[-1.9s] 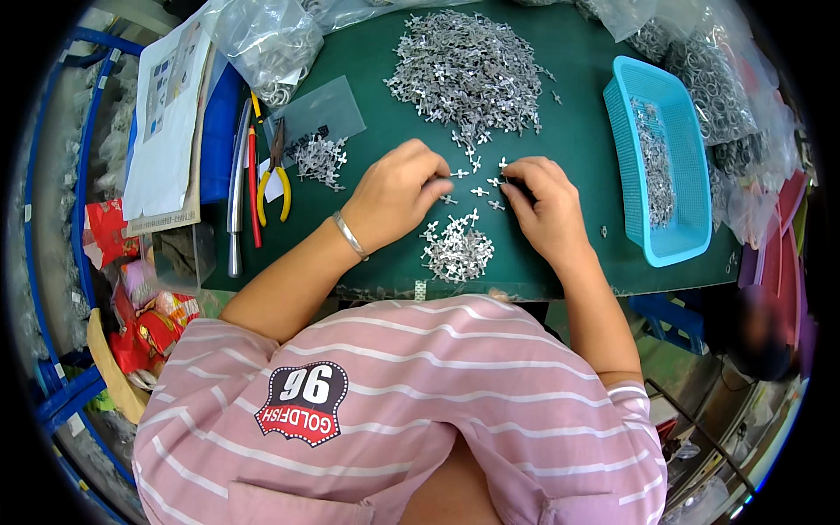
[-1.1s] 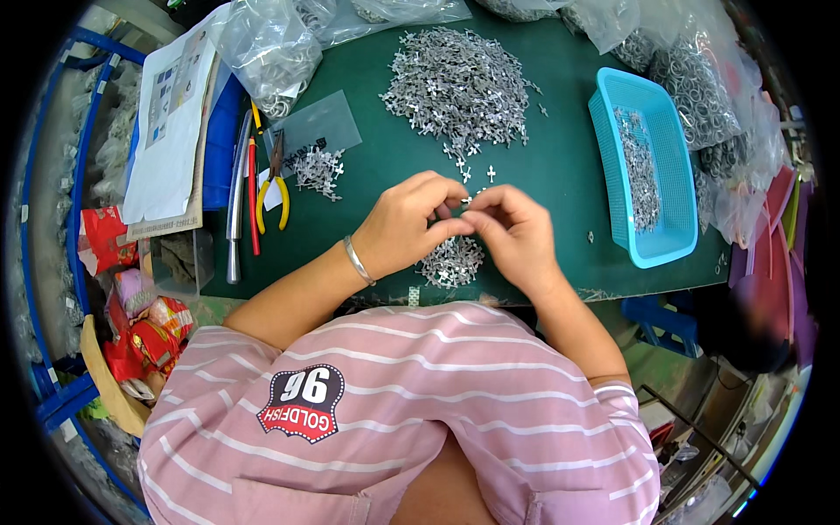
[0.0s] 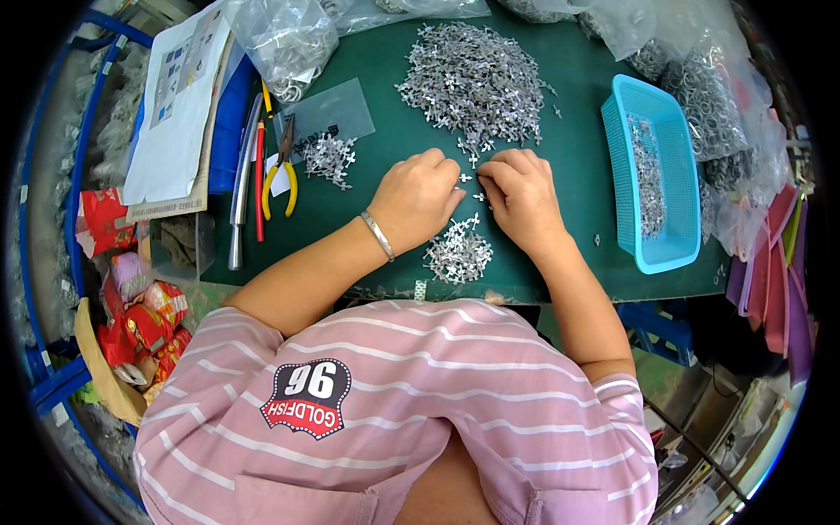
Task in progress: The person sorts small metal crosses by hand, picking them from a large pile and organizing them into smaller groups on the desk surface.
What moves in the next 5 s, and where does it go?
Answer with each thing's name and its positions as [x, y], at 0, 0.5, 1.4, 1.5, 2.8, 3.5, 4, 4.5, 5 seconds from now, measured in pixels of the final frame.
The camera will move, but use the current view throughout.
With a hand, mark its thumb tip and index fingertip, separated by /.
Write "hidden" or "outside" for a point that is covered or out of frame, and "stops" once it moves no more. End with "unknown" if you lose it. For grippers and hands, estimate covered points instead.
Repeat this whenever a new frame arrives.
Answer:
small metal cross: hidden hidden [496, 211] [496, 211] [497, 194] [498, 198] [498, 198] [520, 200] hidden
left hand: [457, 191]/[447, 185] [464, 178]/[457, 174] [449, 192]/[451, 188] [447, 196]/[449, 192] [477, 183]/[478, 175] [466, 174]/[470, 172] [468, 191]/[467, 187] [454, 176]/[457, 169] [435, 177]/[437, 167]
right hand: [484, 180]/[483, 175] [482, 170]/[479, 165] [506, 237]/[506, 232] [508, 231]/[507, 225] [510, 199]/[511, 195] [523, 201]/[527, 198] [521, 203]/[519, 199] [523, 187]/[521, 180] [523, 203]/[523, 201]

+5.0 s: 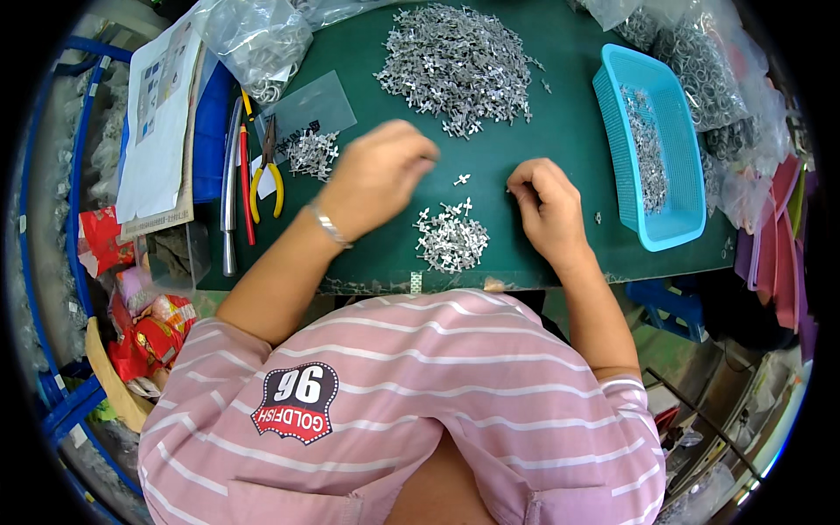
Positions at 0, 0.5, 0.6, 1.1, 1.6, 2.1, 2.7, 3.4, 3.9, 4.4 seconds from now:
small metal cross: [462, 179] [467, 205] hidden hidden hidden hidden hidden hidden hidden hidden
small metal cross: hidden hidden hidden hidden hidden hidden [473, 176] [483, 184] stops
small metal cross: hidden hidden hidden hidden [435, 155] [433, 168] [437, 172] hidden hidden hidden
left hand: [422, 164]/[423, 154] [453, 212]/[452, 205] [443, 184]/[445, 173] [445, 147]/[453, 134] [429, 163]/[427, 153] [431, 159]/[429, 151] [434, 173]/[434, 162] [449, 155]/[458, 150] [452, 155]/[456, 150] [460, 153]/[461, 147]
right hand: [517, 184]/[516, 182] [497, 162]/[471, 151] [491, 153]/[463, 138] [478, 163]/[474, 149] [462, 173]/[459, 166] [479, 159]/[474, 150] [503, 172]/[497, 162] [501, 180]/[496, 173] [507, 182]/[504, 173] [485, 188]/[483, 184]

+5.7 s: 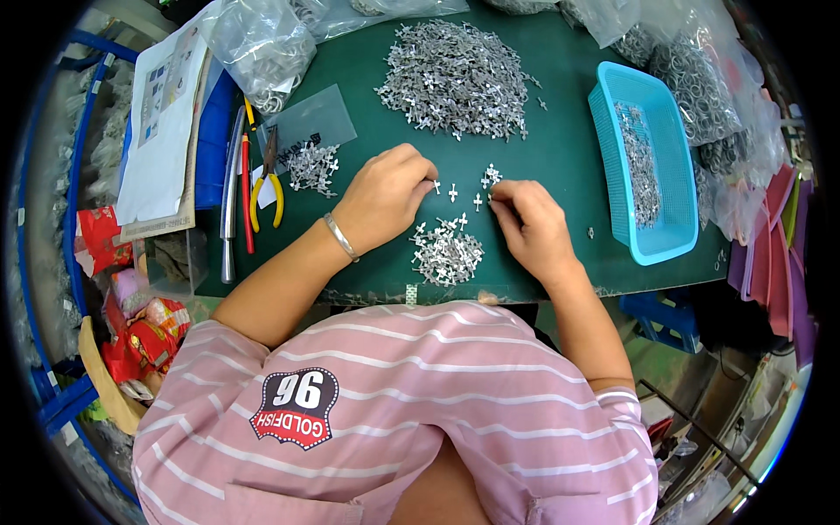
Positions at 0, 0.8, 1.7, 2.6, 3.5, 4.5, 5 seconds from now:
small metal cross: [437, 186] hidden [455, 193] stops
left hand: [427, 186]/[429, 178] [460, 182]/[467, 179] [456, 180]/[460, 177] [480, 179]/[484, 176] [468, 176]/[470, 172] [429, 199]/[404, 208] unknown
right hand: [502, 202]/[500, 191] [516, 173]/[516, 165] [512, 165]/[503, 158] [523, 196]/[521, 191] [522, 174]/[519, 165] [551, 197]/[540, 171] [532, 187]/[534, 171]

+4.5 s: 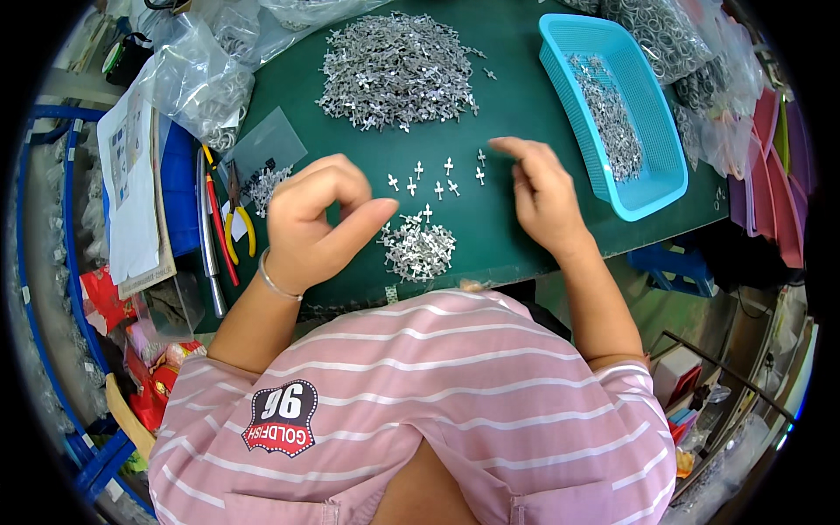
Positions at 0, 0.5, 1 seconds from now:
right hand: [521, 168]/[501, 144] [500, 163]/[497, 146] [481, 197]/[479, 188]

